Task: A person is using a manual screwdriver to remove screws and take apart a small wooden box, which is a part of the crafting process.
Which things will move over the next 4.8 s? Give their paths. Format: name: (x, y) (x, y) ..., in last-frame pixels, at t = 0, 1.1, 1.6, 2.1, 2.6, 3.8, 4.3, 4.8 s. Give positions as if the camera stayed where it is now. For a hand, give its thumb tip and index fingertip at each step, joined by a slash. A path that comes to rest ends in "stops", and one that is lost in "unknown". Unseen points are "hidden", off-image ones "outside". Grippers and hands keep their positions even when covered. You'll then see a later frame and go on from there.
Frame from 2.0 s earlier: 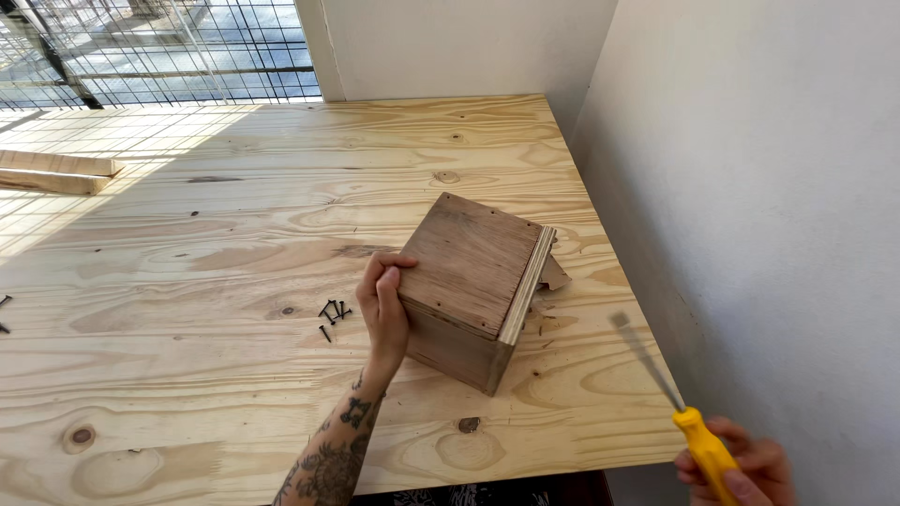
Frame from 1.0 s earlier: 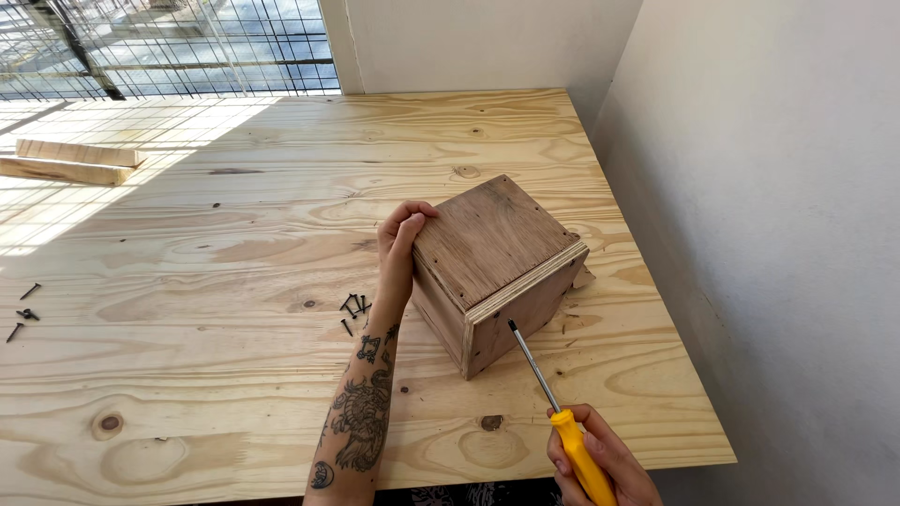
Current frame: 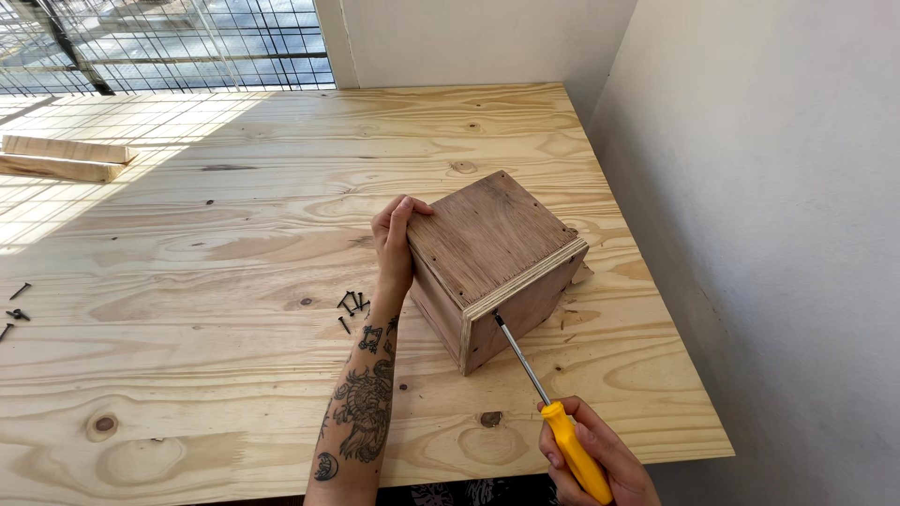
yellow-handled screwdriver: (550, 408) (566, 396) (591, 381) (605, 383) (602, 385) (602, 397) (609, 391) (614, 394)
black screw: (494, 312) (494, 312) (494, 312) (494, 312) (494, 312) (494, 312) (494, 312) (522, 333)
left hand: (406, 201)/(429, 218) (415, 215)/(430, 218) (409, 224)/(425, 226) (405, 237)/(421, 238) (402, 236)/(420, 236) (390, 231)/(418, 234) (481, 306)/(481, 251) (515, 336)/(526, 323)
right hand: (580, 427)/(552, 415) (590, 412)/(576, 403) (589, 409)/(606, 360) (617, 412)/(626, 363) (617, 417)/(617, 363) (604, 426)/(611, 377) (614, 421)/(622, 381) (623, 422)/(614, 404)

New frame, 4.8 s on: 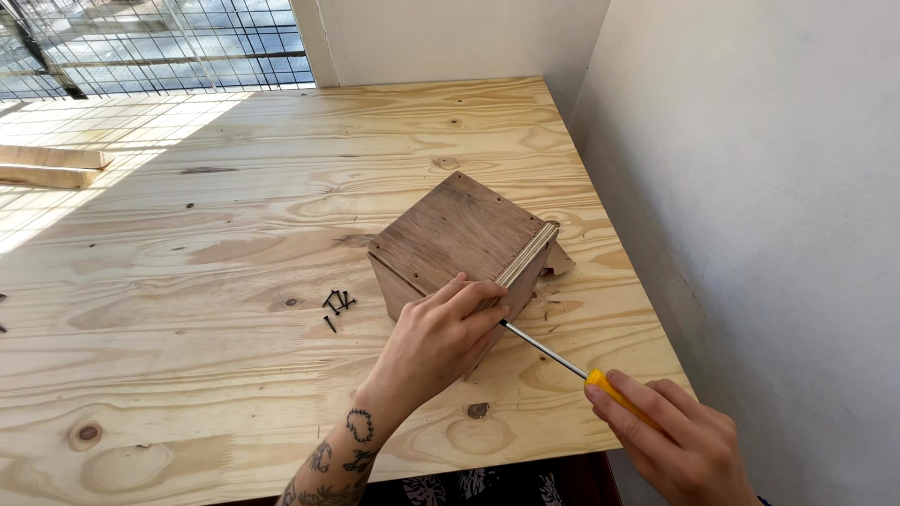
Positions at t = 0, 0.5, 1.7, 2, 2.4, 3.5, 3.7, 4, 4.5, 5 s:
yellow-handled screwdriver: (591, 378) (589, 376) (598, 374) (595, 375) (593, 379) (594, 377) (597, 373) (601, 376) (616, 385) (635, 373)
left hand: (495, 326)/(506, 313) (496, 319)/(501, 312) (493, 320)/(506, 315) (493, 324)/(491, 324) (489, 322)/(493, 320) (508, 320)/(495, 327) (502, 316)/(491, 318) (504, 322)/(492, 319) (481, 314)/(491, 320) (503, 298)/(498, 311)
right hand: (600, 404)/(590, 387) (601, 399)/(602, 368) (599, 399)/(609, 362) (625, 397)/(606, 361) (598, 410)/(608, 375) (599, 408)/(600, 365) (596, 400)/(602, 358) (610, 389)/(607, 358) (621, 406)/(625, 376) (635, 399)/(641, 376)

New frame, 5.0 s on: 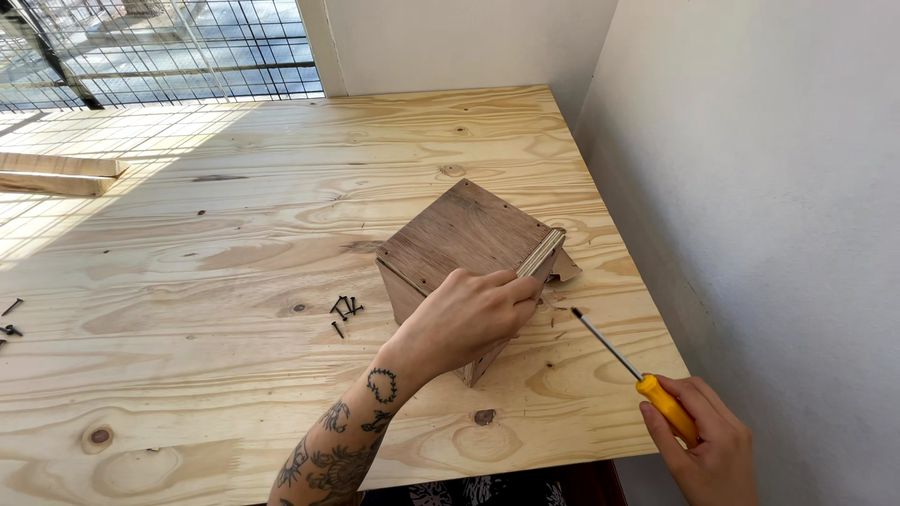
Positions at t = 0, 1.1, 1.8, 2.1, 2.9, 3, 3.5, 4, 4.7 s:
yellow-handled screwdriver: (643, 381) (633, 378) (645, 383) (619, 374) (598, 284) (597, 297) (567, 417) (563, 407) (564, 404)
left hand: (509, 305)/(504, 319) (510, 310)/(532, 311) (429, 313)/(417, 301) (344, 315)/(341, 312) (475, 351)/(442, 298) (458, 340)/(425, 294) (502, 330)/(499, 284) (525, 314)/(553, 269) (521, 313)/(548, 272)
right hand: (642, 408)/(648, 384) (635, 405)/(640, 384) (623, 397)/(642, 406) (598, 379)/(618, 398) (570, 284)/(568, 297) (570, 298)/(567, 311) (577, 440)/(545, 423) (578, 424)/(544, 423) (578, 420)/(545, 421)

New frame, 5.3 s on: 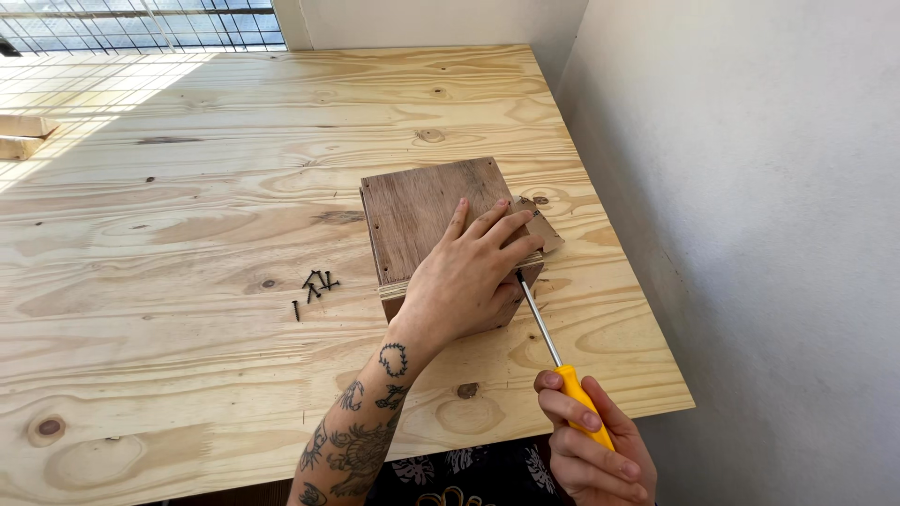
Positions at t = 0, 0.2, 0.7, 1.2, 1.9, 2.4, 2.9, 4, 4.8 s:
yellow-handled screwdriver: (562, 368) (563, 368) (561, 370) (561, 368) (578, 361) (571, 369) (579, 367) (594, 357) (558, 381)
left hand: (515, 285)/(537, 242) (514, 281)/(536, 245) (515, 286)/(540, 246) (516, 287)/(551, 284) (534, 289)/(534, 297) (530, 290)/(528, 295) (527, 287)/(526, 293) (531, 291)/(543, 288) (563, 402)/(572, 401)
right hand: (582, 382)/(566, 383) (586, 378)/(558, 375) (571, 383)/(545, 381) (584, 389)/(542, 360) (615, 385)/(557, 349) (607, 404)/(601, 400) (595, 436)/(632, 416) (610, 423)/(641, 408) (575, 455)/(588, 462)

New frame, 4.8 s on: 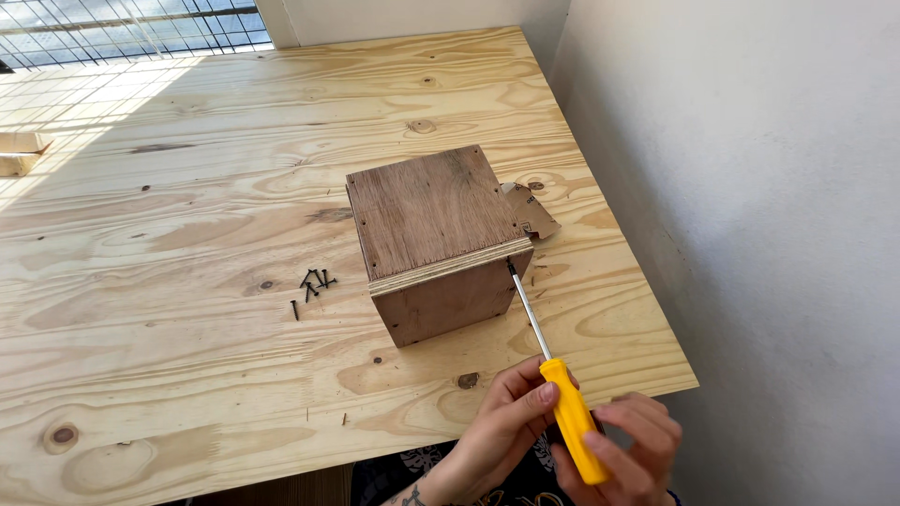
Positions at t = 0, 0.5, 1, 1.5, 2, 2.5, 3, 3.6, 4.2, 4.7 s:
yellow-handled screwdriver: (553, 368) (560, 365) (566, 365) (566, 365) (571, 366) (566, 372) (571, 371) (572, 371) (570, 373) (564, 376)
left hand: (558, 388)/(568, 387) (567, 397)/(585, 373) (573, 404)/(590, 375) (575, 404)/(592, 365) (578, 409)/(599, 363) (579, 415)/(596, 389) (582, 401)/(591, 388) (582, 400)/(603, 388) (580, 404)/(611, 380) (578, 414)/(609, 372)
right hand: (573, 440)/(584, 447) (573, 440)/(571, 445) (580, 439)/(594, 433) (579, 446)/(614, 435) (587, 454)/(628, 442) (569, 462)/(603, 458) (576, 447)/(574, 452) (602, 446)/(611, 450) (582, 451)/(614, 450) (569, 461)/(617, 445)

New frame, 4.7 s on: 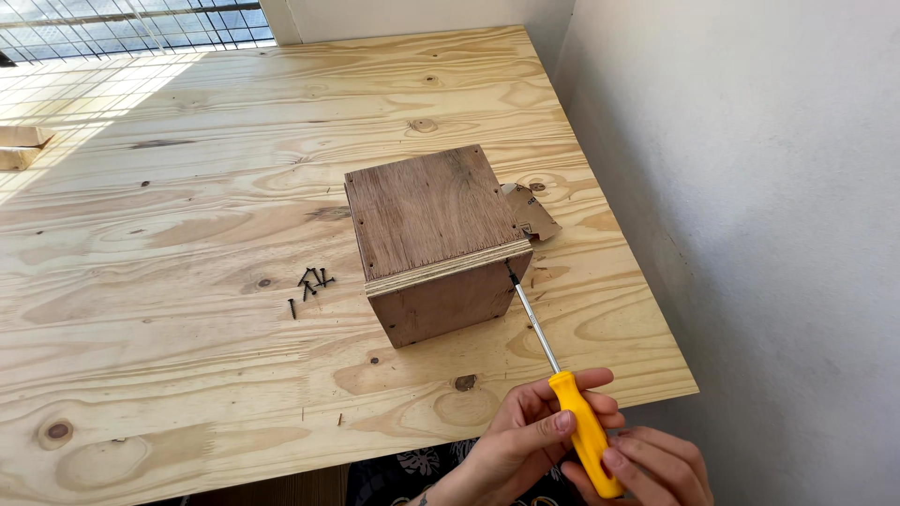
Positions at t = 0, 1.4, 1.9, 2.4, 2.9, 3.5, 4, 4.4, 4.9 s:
yellow-handled screwdriver: (561, 379) (560, 383) (563, 382) (567, 382) (569, 382) (577, 381) (582, 377) (578, 380) (604, 411)
left hand: (574, 419)/(607, 377) (576, 428)/(601, 377) (580, 429)/(585, 400) (577, 423)/(599, 388) (580, 419)/(599, 385) (586, 407)/(598, 388) (541, 343)/(554, 316) (507, 274)/(520, 272) (509, 280)/(523, 271)
right hand: (565, 465)/(614, 451) (566, 463)/(606, 467) (574, 477)/(596, 479) (574, 474)/(597, 471) (574, 465)/(633, 461) (585, 452)/(593, 461) (591, 448)/(632, 436) (590, 439)/(611, 445) (616, 474)/(647, 481)

